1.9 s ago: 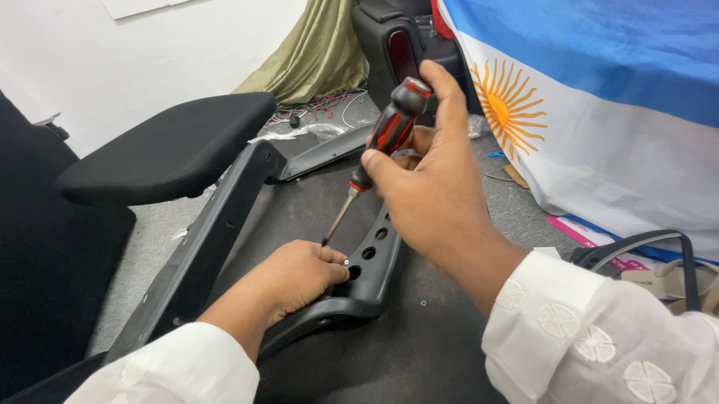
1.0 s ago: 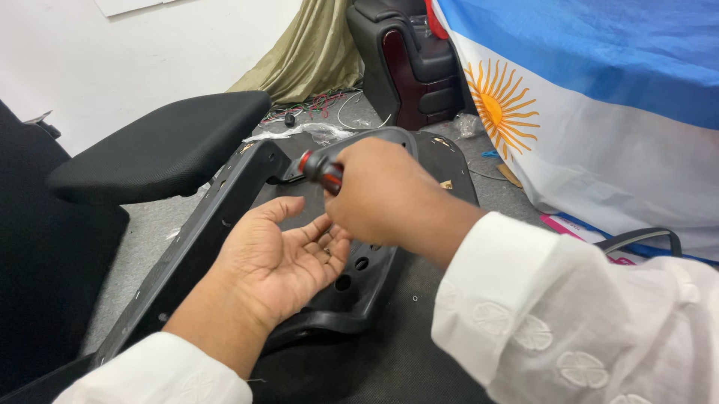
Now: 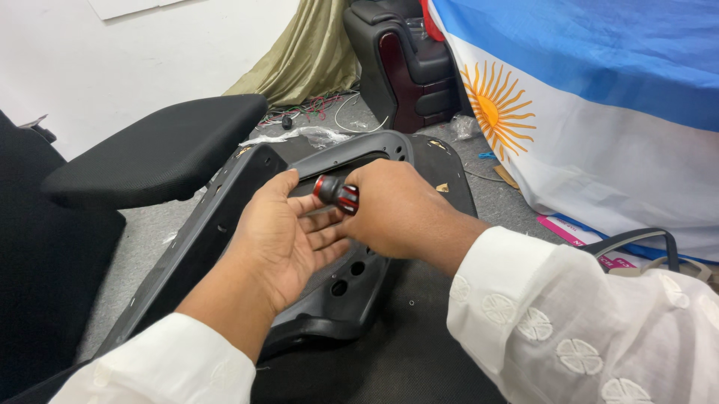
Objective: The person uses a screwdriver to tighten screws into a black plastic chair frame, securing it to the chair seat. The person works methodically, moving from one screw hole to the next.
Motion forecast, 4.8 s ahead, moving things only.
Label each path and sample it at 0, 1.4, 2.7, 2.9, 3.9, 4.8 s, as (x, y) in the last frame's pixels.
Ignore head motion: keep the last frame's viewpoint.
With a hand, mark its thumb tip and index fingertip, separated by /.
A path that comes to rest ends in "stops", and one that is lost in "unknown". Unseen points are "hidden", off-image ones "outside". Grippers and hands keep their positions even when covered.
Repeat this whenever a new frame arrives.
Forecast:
red and black screwdriver: (343, 195) (352, 223) (356, 214) (363, 208) (370, 234) (367, 240)
black plastic armrest frame: (270, 241) (263, 281) (263, 281) (263, 281) (266, 281) (269, 280)
left hand: (292, 173)/(337, 198) (367, 268)/(373, 254) (348, 243)/(357, 261) (357, 251)/(366, 259) (377, 297)/(388, 294) (372, 306)/(382, 306)
right hand: (351, 230)/(357, 216) (367, 262)/(363, 243) (347, 251)/(364, 242) (371, 240)/(377, 231) (389, 264)/(402, 257) (395, 274)/(412, 260)

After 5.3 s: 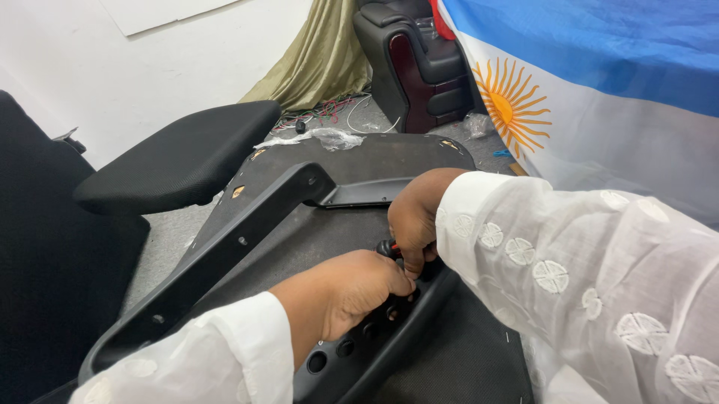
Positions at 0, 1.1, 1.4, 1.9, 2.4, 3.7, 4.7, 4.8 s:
red and black screwdriver: (389, 248) (398, 225) (412, 131) (387, 163) (383, 161) (358, 178) (355, 179) (359, 185)
left hand: (415, 287)/(422, 292) (406, 281)/(426, 286) (352, 221)/(388, 261) (411, 287)/(421, 284) (415, 289)/(419, 296) (421, 290)/(421, 295) (417, 289)/(420, 293) (415, 292)/(417, 297)
right hand: (413, 281)/(427, 262) (411, 250)/(409, 235) (398, 147)/(389, 92) (370, 172)/(362, 90) (369, 178)/(359, 97) (359, 203)/(329, 124) (342, 214)/(297, 120) (344, 214)/(298, 124)

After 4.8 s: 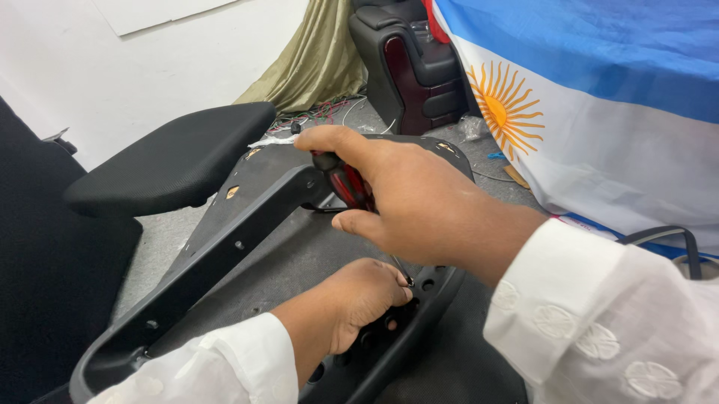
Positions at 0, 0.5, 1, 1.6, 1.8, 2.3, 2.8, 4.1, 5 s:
red and black screwdriver: (354, 191) (359, 188) (362, 190) (360, 201) (358, 194) (364, 194) (366, 192) (370, 194) (365, 187)
right hand: (340, 219)/(293, 132) (358, 220)/(317, 138) (361, 224)/(315, 129) (359, 234)/(308, 143) (353, 231)/(317, 144) (362, 233)/(330, 147) (356, 223)/(321, 132) (358, 228)/(329, 144) (357, 219)/(325, 132)

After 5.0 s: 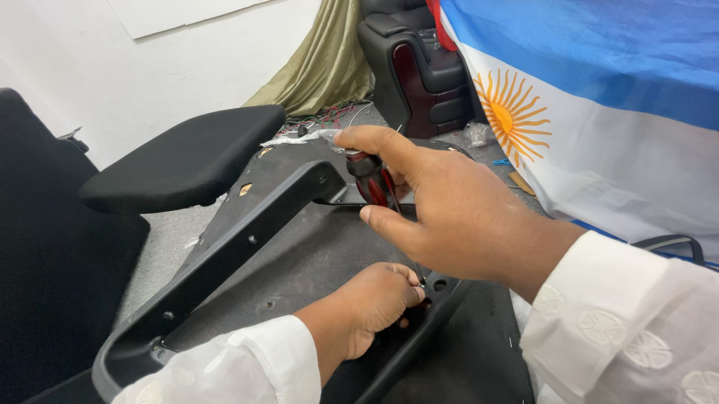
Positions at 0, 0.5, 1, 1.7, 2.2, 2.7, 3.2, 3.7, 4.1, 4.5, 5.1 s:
red and black screwdriver: (379, 192) (376, 211) (379, 205) (385, 206) (377, 215) (380, 209) (397, 191) (376, 201) (386, 195) (390, 209) (412, 189)
left hand: (425, 293)/(422, 297) (437, 280)/(430, 300) (423, 294)/(432, 307) (421, 295)/(430, 306) (426, 299)/(428, 304) (421, 302)/(422, 305) (420, 303)/(419, 308) (421, 304)/(423, 310) (421, 307)/(421, 312) (420, 304)/(413, 306) (418, 302)/(419, 305)
right hand: (370, 223)/(342, 137) (356, 233)/(330, 153) (368, 234)/(342, 149) (367, 235)/(353, 144) (368, 246)/(334, 164) (383, 223)/(343, 159) (380, 209)/(377, 135) (384, 226)/(356, 151) (377, 221)/(366, 146) (394, 219)/(365, 150) (399, 194)/(402, 116)

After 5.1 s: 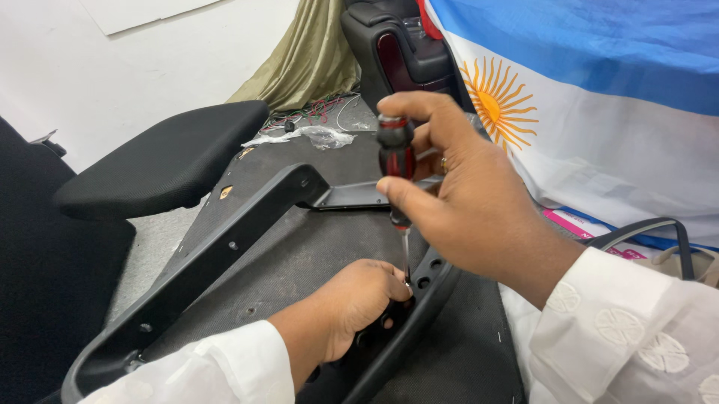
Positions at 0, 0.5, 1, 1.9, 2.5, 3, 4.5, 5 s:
red and black screwdriver: (399, 180) (528, 210) (504, 266) (533, 303) (689, 343) (704, 355) outside outside
black plastic armrest frame: (279, 288) (282, 281) (277, 282) (225, 252) (320, 238) stops
left hand: (410, 295)/(411, 298) (428, 394)/(378, 287) (366, 379)/(352, 317) (331, 298)/(286, 246) (712, 329)/(717, 342) outside outside outside
right hand: (386, 185)/(386, 103) (536, 153)/(534, 161) (483, 233)/(486, 241) (520, 243)/(518, 251) outside/(699, 319) outside outside outside

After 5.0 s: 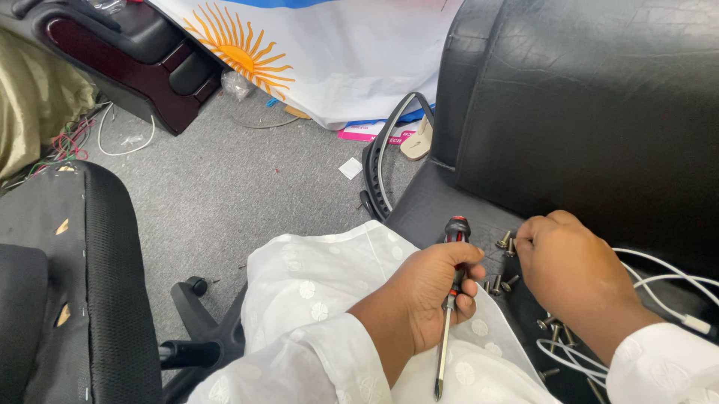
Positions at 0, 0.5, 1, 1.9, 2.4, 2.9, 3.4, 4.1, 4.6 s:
red and black screwdriver: (453, 283) (364, 253) (227, 315) (168, 322) (77, 232) (48, 230) (63, 212) (69, 274) (49, 394)
black plastic armrest frame: (20, 309) (20, 309) (20, 309) (20, 309) (20, 309) outside outside outside outside
small dark screw: (485, 220) (440, 185) hidden hidden (171, 373) hidden hidden hidden hidden
left hand: (478, 254)/(474, 261) (348, 206)/(367, 218) (181, 276)/(198, 244) (111, 289)/(124, 264) (73, 327)/(128, 322) outside outside outside outside
right hand: (520, 245)/(525, 249) (458, 207)/(451, 205) (246, 302)/(222, 302) (187, 345)/(180, 295) (144, 242)/(146, 254) (20, 257)/(70, 271) (71, 266)/(74, 251) (42, 329)/(64, 319) outside

